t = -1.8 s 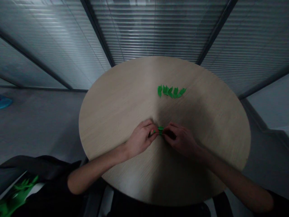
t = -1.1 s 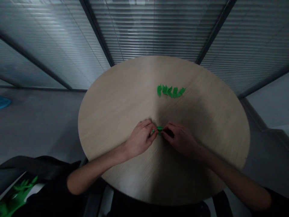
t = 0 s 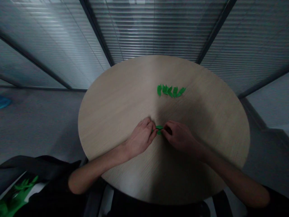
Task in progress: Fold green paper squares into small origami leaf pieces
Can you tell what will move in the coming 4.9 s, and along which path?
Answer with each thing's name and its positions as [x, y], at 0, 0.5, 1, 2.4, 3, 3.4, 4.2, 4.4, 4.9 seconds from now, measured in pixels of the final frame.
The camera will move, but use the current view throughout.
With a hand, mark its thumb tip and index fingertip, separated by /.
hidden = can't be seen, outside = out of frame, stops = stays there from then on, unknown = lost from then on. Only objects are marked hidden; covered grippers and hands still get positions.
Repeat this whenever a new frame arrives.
right hand: [162, 129]/[165, 133] [162, 130]/[165, 132] [163, 130]/[165, 132] [163, 130]/[167, 132] [163, 131]/[168, 133] [163, 131]/[169, 133] [165, 130]/[163, 125] [163, 129]/[162, 126] [163, 130]/[162, 131]

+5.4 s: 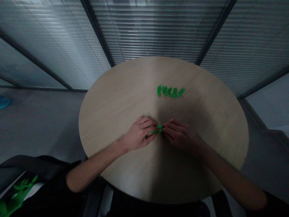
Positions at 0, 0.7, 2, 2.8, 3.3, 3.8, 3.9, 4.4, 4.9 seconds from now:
left hand: [158, 134]/[159, 133] [157, 134]/[157, 133] [155, 129]/[155, 131] [156, 128]/[154, 131] [156, 128]/[154, 130] [154, 128]/[154, 128] [154, 128]/[154, 127] [154, 128]/[154, 128] [156, 129]/[155, 131]
right hand: [164, 132]/[161, 134] [161, 133]/[160, 133] [160, 130]/[161, 131] [160, 129]/[163, 132] [161, 129]/[164, 132] [161, 130]/[163, 128] [162, 130]/[163, 128] [159, 128]/[162, 127] [159, 128]/[161, 128]

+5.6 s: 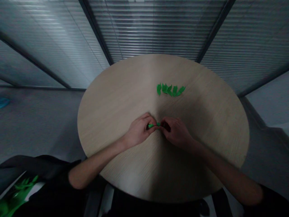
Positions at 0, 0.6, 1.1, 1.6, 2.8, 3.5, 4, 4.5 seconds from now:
left hand: [157, 127]/[155, 128] [156, 127]/[154, 127] [158, 127]/[155, 126] [163, 138]/[158, 128] [157, 130]/[157, 130] [155, 127]/[156, 129] stops

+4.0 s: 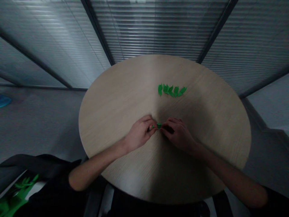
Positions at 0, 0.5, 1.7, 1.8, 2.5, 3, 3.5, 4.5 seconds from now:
left hand: [157, 128]/[156, 131] [156, 128]/[155, 130] [157, 125]/[154, 129] [156, 126]/[154, 129] [156, 126]/[154, 129] [156, 126]/[154, 129] [156, 126]/[154, 128] [155, 126]/[152, 124]

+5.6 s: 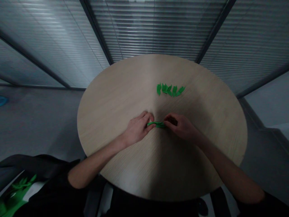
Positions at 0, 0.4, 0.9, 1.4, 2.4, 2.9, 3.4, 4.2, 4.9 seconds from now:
green folded origami paper leaf: [158, 124] [158, 122] [160, 117] [165, 114] stops
left hand: [154, 125]/[152, 124] [153, 121]/[152, 117] [161, 122]/[158, 126] [165, 118]/[162, 120] [163, 117]/[160, 116] [163, 117]/[160, 115] [162, 117]/[160, 115] [163, 119]/[161, 118] [162, 120]/[161, 120]
right hand: [164, 123]/[164, 123] [161, 124]/[161, 124] [159, 123]/[163, 122] [165, 117]/[166, 118] [166, 118]/[164, 116] [165, 118]/[162, 116] [165, 118]/[163, 116] [165, 118]/[165, 115] [165, 118]/[166, 116]

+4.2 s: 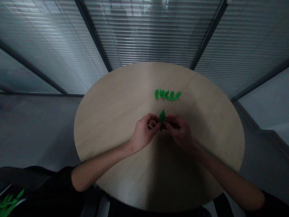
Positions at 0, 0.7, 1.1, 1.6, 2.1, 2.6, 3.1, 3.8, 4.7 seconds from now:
right hand: [163, 122]/[163, 120] [163, 122]/[164, 121] [164, 123]/[164, 123] [164, 125]/[163, 125] [164, 124]/[163, 125] [165, 125]/[162, 125] [165, 125]/[160, 125] [165, 128]/[158, 123] [166, 121]/[165, 120]

